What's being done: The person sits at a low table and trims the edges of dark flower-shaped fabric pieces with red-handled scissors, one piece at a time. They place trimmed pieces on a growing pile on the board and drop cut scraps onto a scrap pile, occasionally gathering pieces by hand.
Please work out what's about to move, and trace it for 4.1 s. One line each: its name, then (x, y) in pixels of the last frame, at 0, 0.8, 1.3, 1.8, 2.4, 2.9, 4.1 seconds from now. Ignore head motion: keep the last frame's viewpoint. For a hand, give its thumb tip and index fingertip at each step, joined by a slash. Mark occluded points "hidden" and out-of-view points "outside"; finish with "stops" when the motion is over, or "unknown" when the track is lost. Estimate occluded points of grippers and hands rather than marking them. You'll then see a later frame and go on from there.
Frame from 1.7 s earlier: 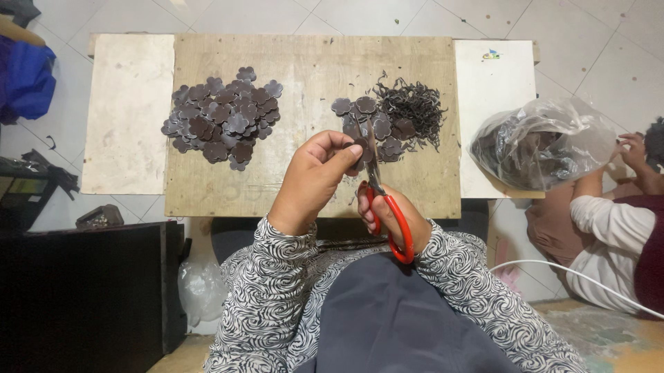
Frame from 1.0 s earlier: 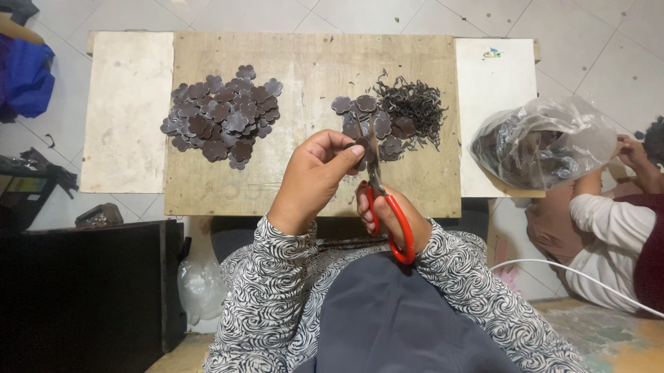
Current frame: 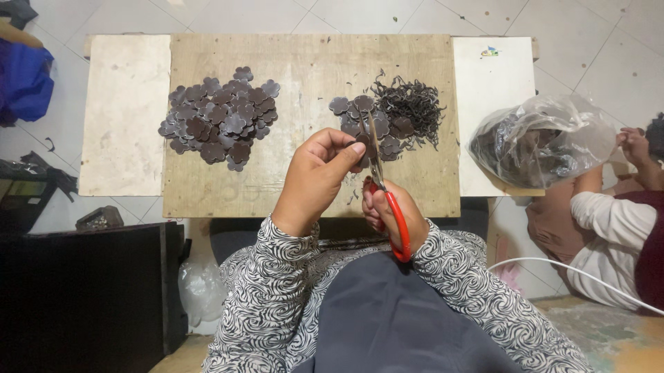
red-handled scissors: (380, 186) (380, 189) (380, 189) (378, 190) (377, 188) (375, 188) (394, 170)
dark flower-shaped fabric piece: (362, 150) (357, 151) (355, 150) (356, 154) (347, 151) (338, 147) (339, 139)
left hand: (359, 146)/(358, 147) (354, 145)/(358, 144) (352, 147)/(355, 144) (355, 153)/(354, 148) (351, 151)/(348, 141) (342, 145)/(337, 135) (329, 141)/(332, 129)
right hand: (380, 192)/(373, 206) (376, 192)/(370, 207) (376, 192)/(371, 208) (378, 197)/(369, 211) (374, 195)/(371, 209) (370, 193)/(370, 211) (394, 167)/(384, 188)

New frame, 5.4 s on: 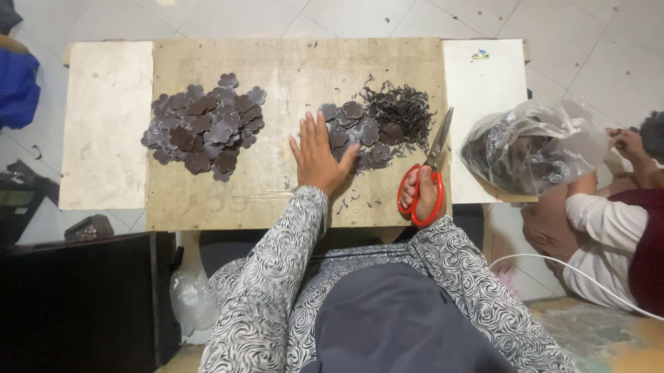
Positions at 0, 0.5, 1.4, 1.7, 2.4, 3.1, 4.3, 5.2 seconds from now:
red-handled scissors: hidden hidden hidden hidden hidden hidden (482, 165) (388, 224)
dark flower-shaped fabric piece: (391, 134) (391, 134) (391, 134) (391, 134) (392, 133) (378, 132) (381, 187) (352, 168)
small bunch of outlined fabric flowers: (355, 131) (358, 133) (359, 136) (361, 135) (341, 149) (349, 143) stops
left hand: (356, 147)/(316, 111) (329, 124)/(318, 100) (338, 132)/(336, 133) (352, 142)/(347, 133) (380, 145)/(373, 127) (364, 135)/(363, 132) (360, 188)/(354, 194) (349, 171)/(347, 160)

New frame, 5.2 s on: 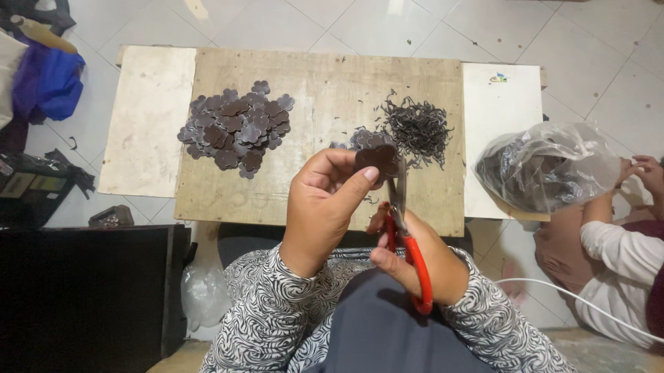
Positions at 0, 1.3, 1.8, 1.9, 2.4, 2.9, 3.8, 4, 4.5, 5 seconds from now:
dark flower-shaped fabric piece: (377, 164) (380, 168) (373, 169) (372, 169) (372, 171) (376, 183) (381, 187) (380, 185) (379, 183) (366, 177)
left hand: (370, 172)/(368, 163) (378, 179)/(368, 179) (370, 180)/(361, 177) (369, 179)/(360, 176) (371, 181)/(362, 180) (377, 190)/(374, 189) (379, 186)/(378, 188) (379, 184)/(376, 185) (377, 181)/(375, 182) (365, 174)/(366, 171)
right hand: (373, 254)/(376, 227) (403, 237)/(381, 238) (397, 239)/(383, 241) (396, 239)/(383, 241) (393, 241)/(379, 239) (407, 245)/(378, 245) (408, 239)/(375, 244) (408, 232)/(384, 244) (397, 230)/(384, 239) (393, 230)/(388, 243)

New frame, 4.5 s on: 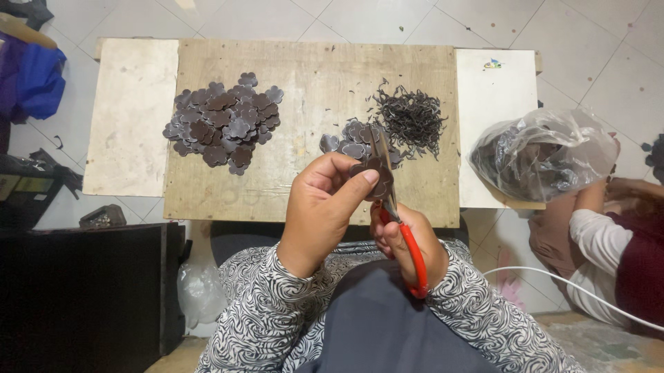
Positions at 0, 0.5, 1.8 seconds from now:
dark flower-shaped fabric piece: (371, 177) (358, 171) (356, 164)
left hand: (369, 175)/(367, 176) (357, 168)/(358, 165) (361, 174)/(355, 170)
right hand: (391, 225)/(378, 234) (387, 225)/(383, 237) (382, 237)/(368, 229)

